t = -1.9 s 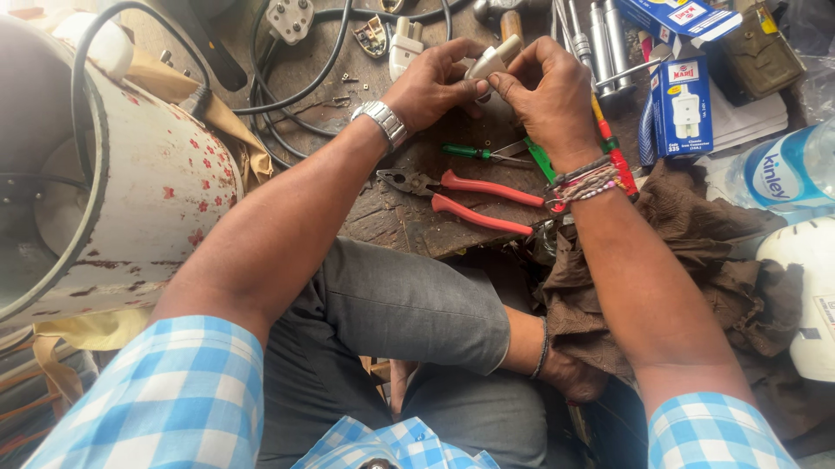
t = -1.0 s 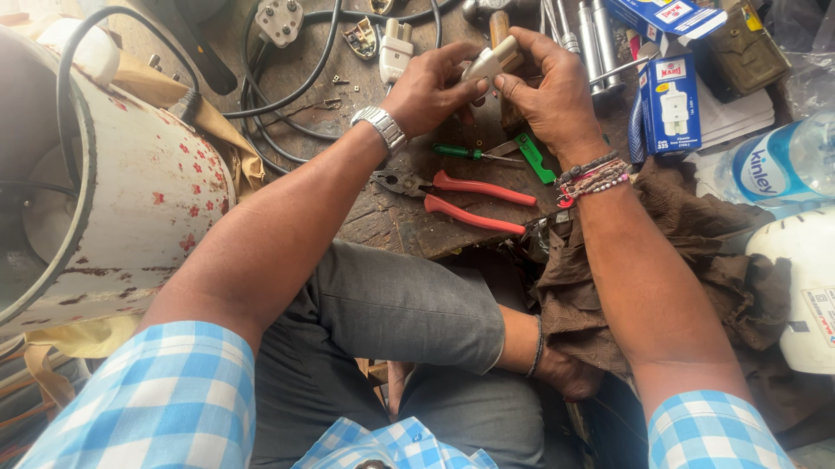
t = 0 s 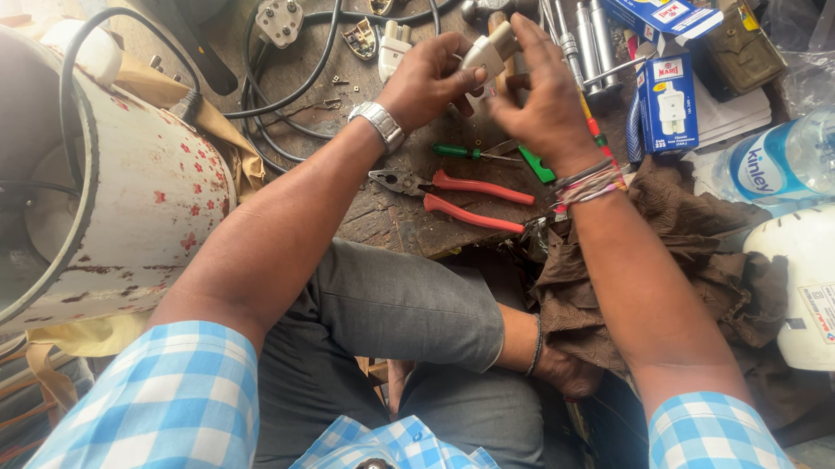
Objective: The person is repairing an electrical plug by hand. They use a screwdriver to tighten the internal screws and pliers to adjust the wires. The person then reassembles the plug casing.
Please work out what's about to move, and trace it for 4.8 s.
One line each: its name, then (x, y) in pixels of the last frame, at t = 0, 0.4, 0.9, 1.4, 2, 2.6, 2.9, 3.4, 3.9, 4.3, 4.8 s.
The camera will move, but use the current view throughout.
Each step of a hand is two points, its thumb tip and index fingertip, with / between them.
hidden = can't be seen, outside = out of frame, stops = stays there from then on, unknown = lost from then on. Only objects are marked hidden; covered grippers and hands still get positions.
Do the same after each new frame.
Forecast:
white plug connector on a black cord: (488, 53) (496, 66) (489, 65) (492, 65) (502, 51) (500, 55) (501, 56) (493, 54) (459, 38) (460, 37) (466, 33)
small green-handled screwdriver: (470, 152) (470, 152) (470, 152) (470, 152) (470, 152) (470, 152) (470, 152) (470, 152) (470, 152) (449, 151) (503, 62)
left hand: (485, 77)/(480, 60) (496, 84)/(484, 73) (484, 80)/(489, 59) (484, 73)/(489, 70) (493, 83)/(495, 60) (494, 87)/(491, 67) (494, 89)/(490, 63) (486, 72)/(485, 57) (463, 46)/(456, 49) (468, 57)/(460, 52) (475, 62)/(465, 46)
right hand: (488, 95)/(517, 15) (466, 102)/(523, 17) (476, 102)/(501, 17) (482, 95)/(508, 18) (512, 63)/(516, 26) (502, 70)/(517, 26) (497, 74)/(515, 32) (502, 69)/(509, 18) (522, 54)/(523, 47) (459, 146)/(449, 132) (488, 74)/(506, 60)

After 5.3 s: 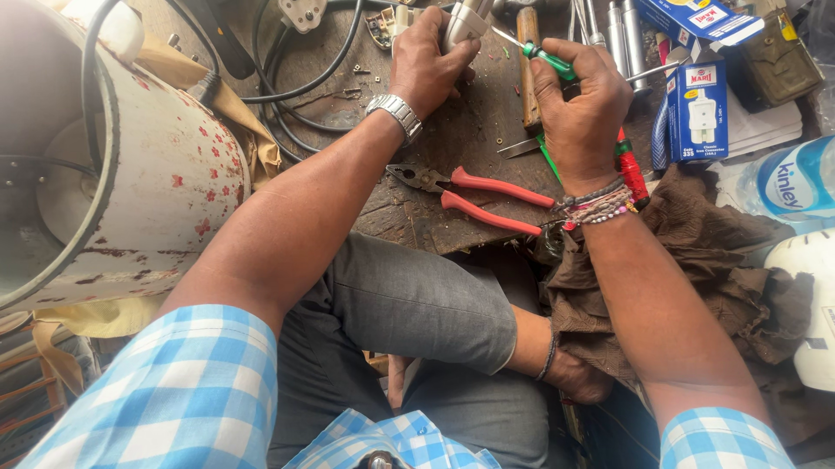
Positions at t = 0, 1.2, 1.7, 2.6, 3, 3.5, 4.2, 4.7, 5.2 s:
white plug connector on a black cord: (468, 22) (472, 24) (480, 29) (500, 32) (512, 55) (520, 59) (523, 86) (520, 77) (520, 76)
small green-handled screwdriver: (535, 53) (514, 67) (519, 83) (556, 71) (558, 78) (560, 88) (569, 86) stops
left hand: (474, 41)/(454, 32) (478, 46)/(457, 33) (481, 50)/(460, 35) (504, 54)/(485, 36) (518, 81)/(498, 66) (513, 84)/(509, 71) (503, 108)/(506, 75) (507, 103)/(515, 75) (506, 102)/(509, 79)
right hand: (534, 60)/(546, 48) (512, 78)/(533, 67) (497, 79)/(524, 78) (523, 74)/(543, 75) (492, 95)/(549, 15) (500, 99)/(552, 21) (522, 107)/(528, 79) (534, 83)/(530, 57) (511, 99)/(533, 47)

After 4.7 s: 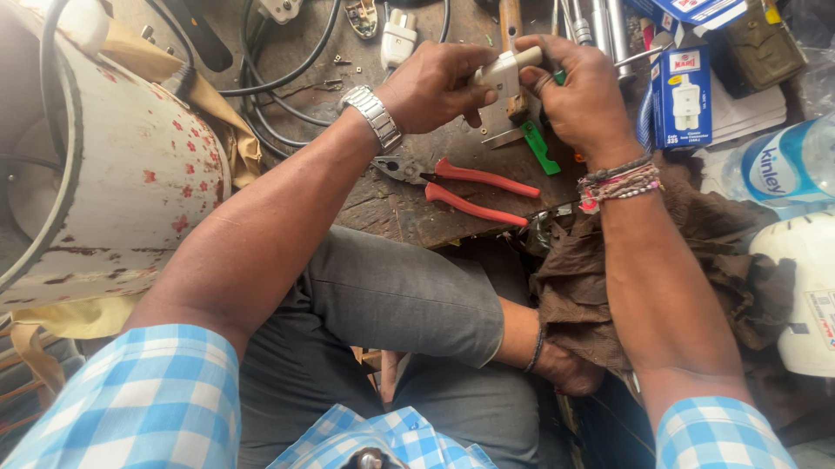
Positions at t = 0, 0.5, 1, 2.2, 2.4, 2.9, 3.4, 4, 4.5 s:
white plug connector on a black cord: (506, 68) (507, 66) (506, 60) (477, 87) (492, 74) (498, 61) (477, 25) stops
small green-handled screwdriver: (557, 76) (555, 77) (558, 70) (548, 75) (557, 70) (563, 68) (544, 61) (517, 88) (502, 73)
left hand: (493, 95)/(501, 65) (493, 94)/(495, 69) (496, 86)/(499, 73) (475, 71)/(506, 126) (478, 61)/(493, 78) (498, 62)/(491, 65) (473, 58)/(475, 23) (468, 52)/(466, 28) (468, 54)/(459, 28)
right hand: (521, 73)/(516, 46) (497, 91)/(520, 36) (502, 83)/(520, 30) (497, 61)/(510, 68) (509, 62)/(514, 28) (518, 62)/(525, 30) (526, 57)/(528, 26) (494, 84)/(497, 57) (508, 91)/(497, 61)

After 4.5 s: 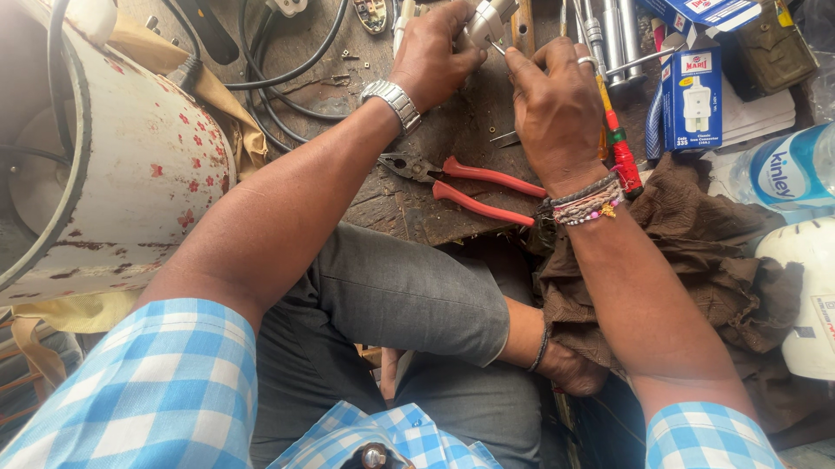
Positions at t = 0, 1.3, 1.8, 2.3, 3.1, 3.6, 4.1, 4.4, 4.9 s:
white plug connector on a black cord: (487, 22) (515, 31) (526, 46) (526, 50) (512, 72) (505, 73) (496, 10) (514, 70) (514, 90)
small green-handled screwdriver: (517, 68) (579, 58) (569, 60) (573, 63) (562, 79) (550, 90) (553, 82) (574, 68) (547, 94)
left hand: (481, 49)/(474, 23) (507, 58)/(517, 36) (508, 62)/(516, 44) (493, 85)/(497, 78) (502, 46)/(508, 78) (501, 64)/(498, 77) (481, 11)/(492, 15) (507, 71)/(502, 80) (482, 92)/(483, 94)
right hand: (522, 86)/(513, 56) (519, 59)/(552, 5) (524, 59)/(540, 15) (525, 60)/(548, 15) (543, 65)/(532, 51) (508, 94)/(519, 65) (513, 70)/(525, 64) (523, 73)/(556, 5) (513, 111)/(513, 66)

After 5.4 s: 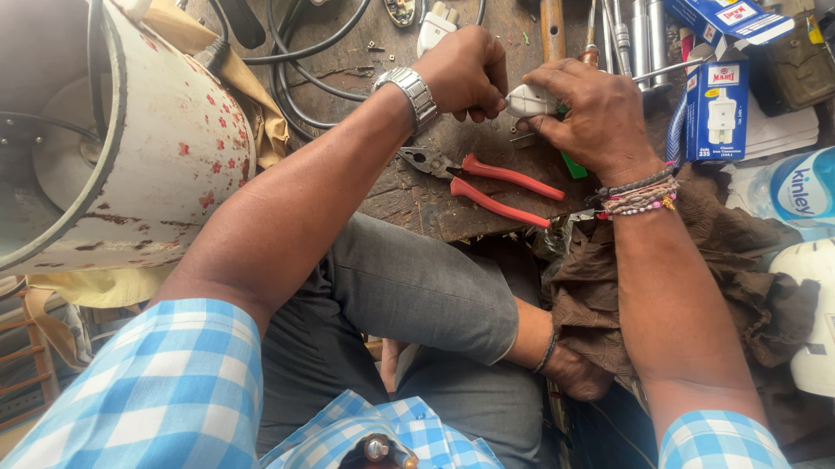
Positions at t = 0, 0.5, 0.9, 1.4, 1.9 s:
white plug connector on a black cord: (531, 100) (526, 97) (531, 89) (529, 93) (536, 74)
small green-handled screwdriver: (562, 107) (554, 106) (565, 96) (557, 103) (567, 89)
left hand: (500, 102)/(495, 98) (499, 94)/(496, 90) (496, 90)/(490, 93) (503, 79)/(502, 84) (524, 77)/(514, 79)
right hand: (524, 120)/(528, 80) (511, 118)/(521, 77) (514, 113)/(530, 66) (513, 116)/(519, 72) (503, 112)/(548, 23)

